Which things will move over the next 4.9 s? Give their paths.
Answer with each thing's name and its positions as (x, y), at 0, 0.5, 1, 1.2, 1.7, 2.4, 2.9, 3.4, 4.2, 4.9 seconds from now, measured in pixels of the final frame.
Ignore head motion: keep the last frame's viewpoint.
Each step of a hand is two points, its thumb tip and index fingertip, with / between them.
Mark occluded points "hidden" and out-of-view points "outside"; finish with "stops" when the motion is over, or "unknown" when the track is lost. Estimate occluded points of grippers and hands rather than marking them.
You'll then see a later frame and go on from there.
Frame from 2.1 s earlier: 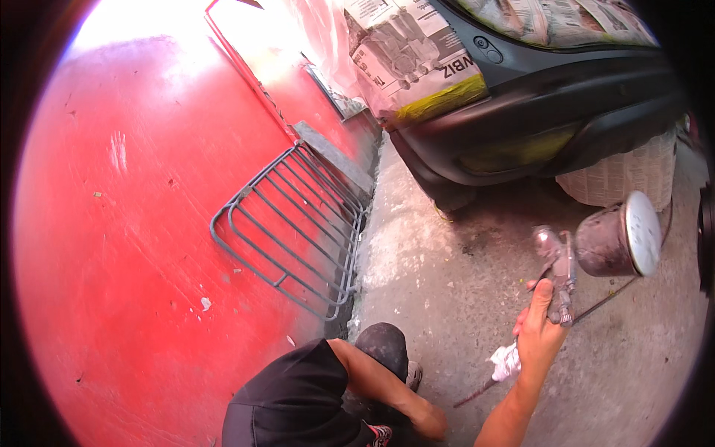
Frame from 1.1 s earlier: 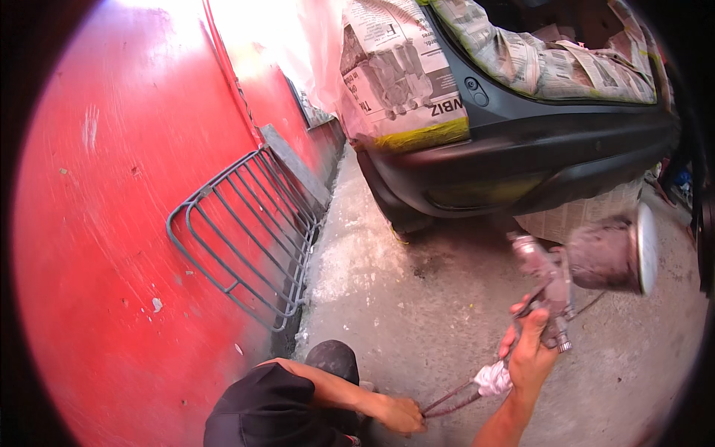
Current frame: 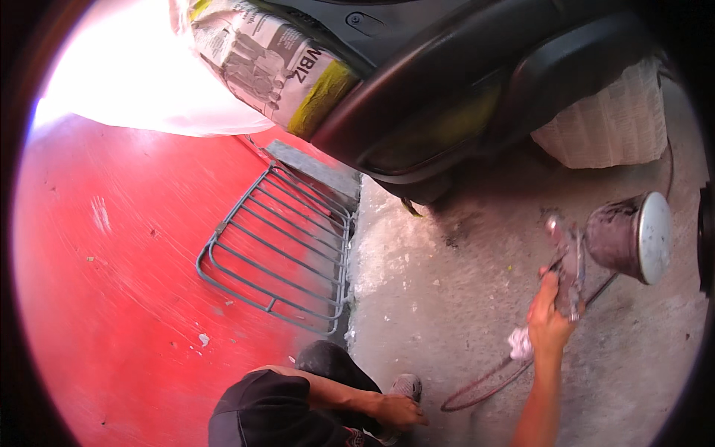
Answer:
metal paint spray gun with cup and air hose: (583, 251) (573, 233) (633, 230) (697, 211) hidden hidden outside outside outside hidden
left hand: (406, 428)/(424, 423) (409, 430)/(427, 422) (426, 419)/(443, 411) (431, 419)/(448, 411) (444, 417)/(457, 406) (370, 396)/(360, 365) (403, 375)/(392, 336) (422, 358)/(409, 319) (436, 361)/(424, 321) (443, 357)/(431, 315)
right hand: (543, 275)/(539, 277) (550, 253)/(541, 264) (611, 276)/(595, 287) (663, 233)/(643, 244) unknown

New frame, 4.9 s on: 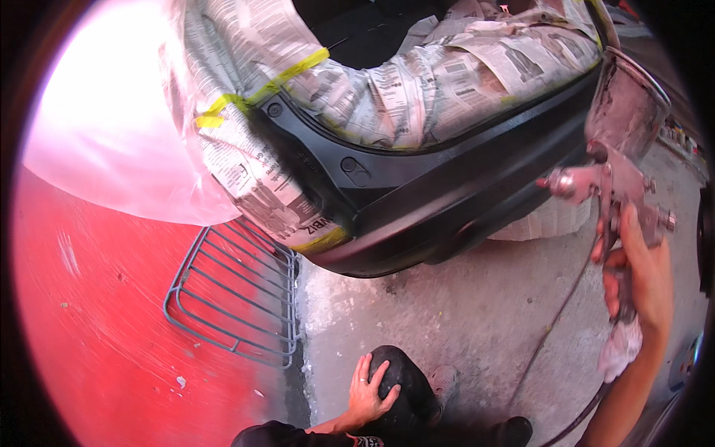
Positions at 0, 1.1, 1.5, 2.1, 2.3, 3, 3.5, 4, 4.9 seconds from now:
metal paint spray gun with cup and air hose: (617, 173) (559, 320) (533, 314) (574, 288) (537, 313) (620, 260) (634, 251) (523, 331) (604, 251)
left hand: (398, 388)/(388, 364) (389, 392)/(379, 368) (385, 394)/(373, 369) (390, 387)/(380, 360) (393, 385)/(384, 358) (404, 384)/(392, 358) (403, 386)/(393, 361) (410, 388)/(402, 362) (414, 396)/(405, 371)
right hand: (628, 199)/(609, 228) (538, 343)/(542, 334) (521, 337)/(523, 335) (556, 303)/(554, 299) (533, 340)/(530, 339) (605, 290)/(597, 289) (618, 275)/(607, 282) (502, 373)/(497, 365) (567, 291)/(563, 294)

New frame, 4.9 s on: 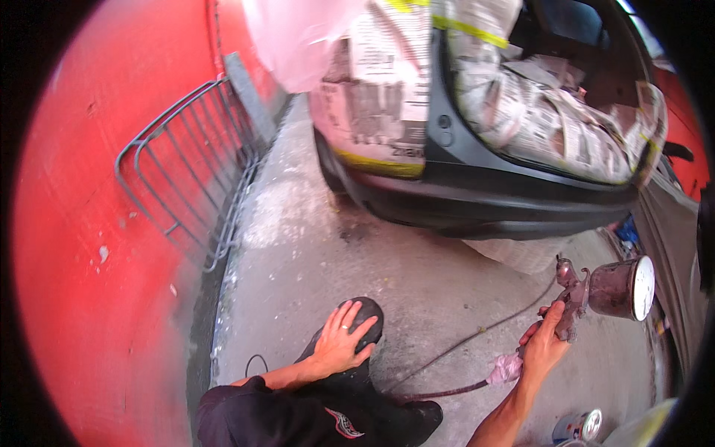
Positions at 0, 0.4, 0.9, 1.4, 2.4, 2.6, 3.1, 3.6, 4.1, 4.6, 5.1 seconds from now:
metal paint spray gun with cup and air hose: (584, 294) (573, 310) (637, 265) (627, 296) (486, 326) (480, 323) (568, 311) (585, 307) (608, 310) (584, 321) (597, 309)
left hand: (370, 347)/(374, 320) (378, 352)/(385, 325) (377, 346)/(383, 319) (368, 343)/(374, 317) (362, 339)/(367, 312) (365, 339)/(371, 312) (380, 334)/(385, 305) (431, 350)/(446, 321) (480, 364)/(495, 339) (480, 357)/(489, 341) (559, 351)/(553, 360)
right hand: (556, 305)/(543, 308) (562, 326)/(541, 334) (622, 269)/(608, 283) (610, 294)/(595, 304) (470, 340)/(466, 341) (467, 340)/(462, 343) (555, 305)/(547, 307) (576, 317)/(567, 320) (599, 314)/(591, 311) (576, 319)/(566, 324) (601, 308)/(584, 318)

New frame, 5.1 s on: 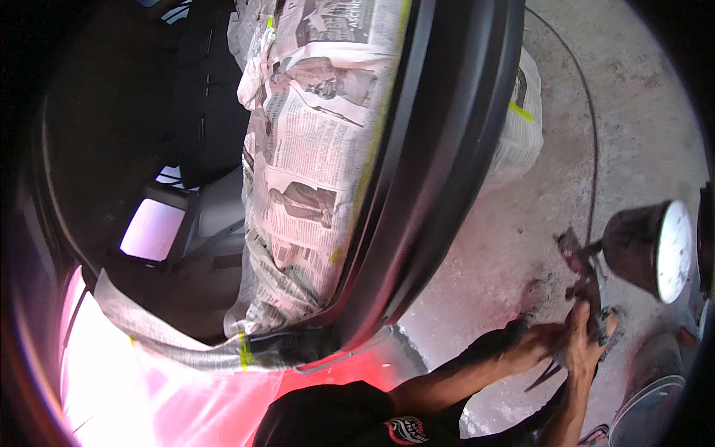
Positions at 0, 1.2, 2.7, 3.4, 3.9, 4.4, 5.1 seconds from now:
metal paint spray gun with cup and air hose: (601, 263) (643, 126) (655, 266) (571, 274) (425, 294) (531, 73) hidden
left hand: (559, 339)/(568, 338) (488, 405)/(491, 374) (499, 393)/(497, 377) (505, 388)/(501, 373) (507, 388)/(504, 374) (512, 370)/(509, 365) (533, 382)/(520, 353)
right hand: (577, 303)/(575, 296) (621, 155)/(622, 155) (601, 335)/(600, 314) (534, 362)/(549, 352) (397, 378)/(433, 366) (504, 256)/(558, 293) unknown

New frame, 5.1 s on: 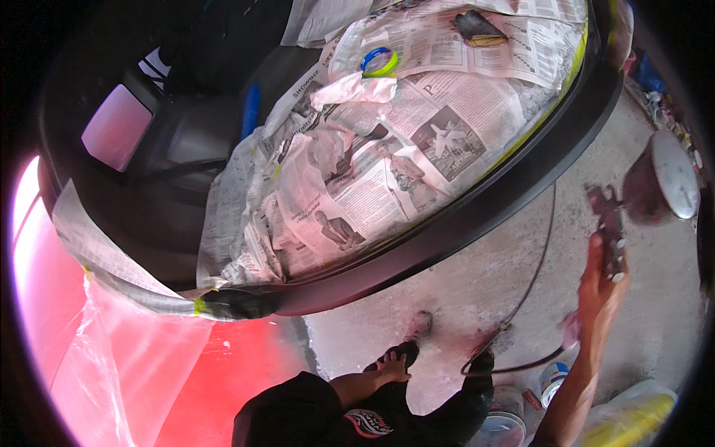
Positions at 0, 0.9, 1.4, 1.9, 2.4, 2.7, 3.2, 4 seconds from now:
metal paint spray gun with cup and air hose: (622, 212) (612, 261) (526, 287) (585, 248) (602, 266) (614, 252) (653, 184) hidden
left hand: (410, 377)/(404, 354) (407, 387)/(396, 359) (405, 378)/(400, 353) (408, 372)/(404, 348) (446, 370)/(452, 339) (456, 353)/(462, 325) (484, 329)/(487, 310) (538, 341)/(520, 308)
right hand: (593, 240)/(594, 241) (591, 276)/(591, 273) (522, 306)/(518, 311) (573, 256)/(571, 262) (592, 287)/(586, 291) (598, 274)/(597, 271) (643, 206)/(637, 222) (674, 119)/(672, 133)

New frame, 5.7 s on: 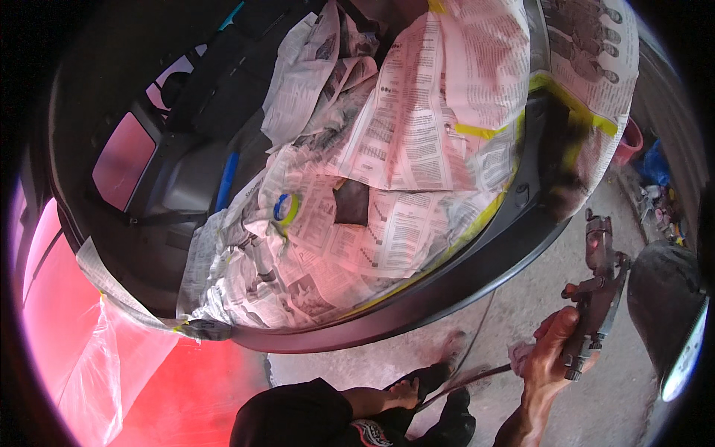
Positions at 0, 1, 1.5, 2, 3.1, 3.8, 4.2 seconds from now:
metal paint spray gun with cup and air hose: (614, 291) (490, 336) (540, 356) (514, 348) (600, 316) (498, 369) (559, 316)
left hand: (418, 401)/(417, 378) (417, 410)/(413, 387) (416, 413)/(413, 390) (420, 417)/(414, 395) (412, 413)/(407, 391) (409, 414)/(408, 391) (416, 406)/(416, 381)
right hand: (565, 304)/(572, 291) (482, 374)/(480, 369) (515, 385)/(512, 386) (480, 379)/(482, 372) (594, 337)/(578, 339) (491, 391)/(487, 391) (540, 331)/(535, 329)

